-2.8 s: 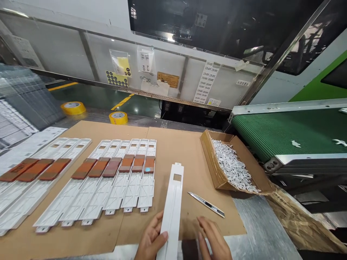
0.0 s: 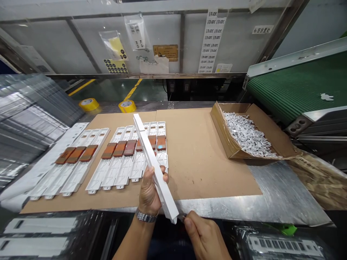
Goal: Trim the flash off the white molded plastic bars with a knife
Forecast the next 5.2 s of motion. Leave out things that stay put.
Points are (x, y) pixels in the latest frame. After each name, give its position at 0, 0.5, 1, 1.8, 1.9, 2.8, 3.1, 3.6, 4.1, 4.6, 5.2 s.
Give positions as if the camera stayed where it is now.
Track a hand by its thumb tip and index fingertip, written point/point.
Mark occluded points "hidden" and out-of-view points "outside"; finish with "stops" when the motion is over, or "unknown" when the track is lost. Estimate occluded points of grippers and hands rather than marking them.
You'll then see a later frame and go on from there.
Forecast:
white plastic bar with square hole: (155, 169) (156, 169) (153, 161) (137, 166) (137, 166) (135, 168) (142, 168) (161, 199) (155, 169) stops
utility knife: (184, 219) (182, 222) (200, 207) (195, 205) (195, 205) (195, 205) (204, 197) (243, 198) (213, 208) (186, 217) (186, 217)
left hand: (157, 167)/(156, 166) (158, 166)/(157, 163) (164, 170)/(147, 154) (164, 173)/(131, 163) (164, 173)/(132, 164) (166, 174)/(132, 164) (164, 175)/(140, 162) unknown
right hand: (185, 219)/(189, 235) (182, 223)/(186, 238) (204, 216)/(192, 201) (197, 215)/(192, 203) (197, 214)/(192, 202) (197, 214)/(192, 201) (207, 208)/(203, 197) (223, 197)/(217, 186) unknown

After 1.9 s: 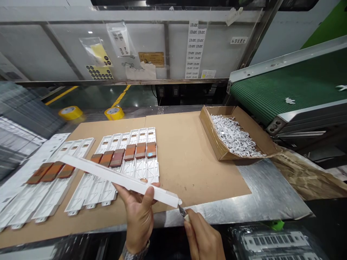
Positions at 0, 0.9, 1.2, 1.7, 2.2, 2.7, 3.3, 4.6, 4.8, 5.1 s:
white plastic bar with square hole: (122, 180) (120, 182) (128, 182) (149, 213) (143, 180) (143, 180) (145, 180) (123, 171) (116, 178) (116, 185)
utility knife: (185, 215) (185, 214) (194, 205) (227, 201) (202, 215) (177, 228) (177, 228) (192, 218) (195, 217) (191, 204)
left hand: (152, 184)/(117, 177) (153, 185)/(117, 177) (151, 187)/(126, 174) unknown
right hand: (188, 224)/(183, 211) (188, 224)/(184, 210) (198, 215)/(194, 204) (212, 203)/(207, 192) unknown

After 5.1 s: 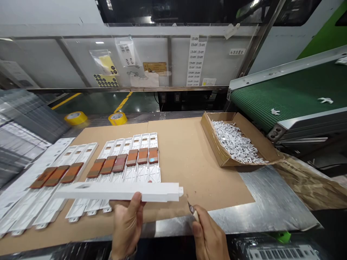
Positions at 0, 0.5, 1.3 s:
utility knife: (194, 212) (187, 214) (187, 213)
left hand: (145, 192)/(129, 181) (145, 191)/(116, 181) (145, 191)/(122, 181)

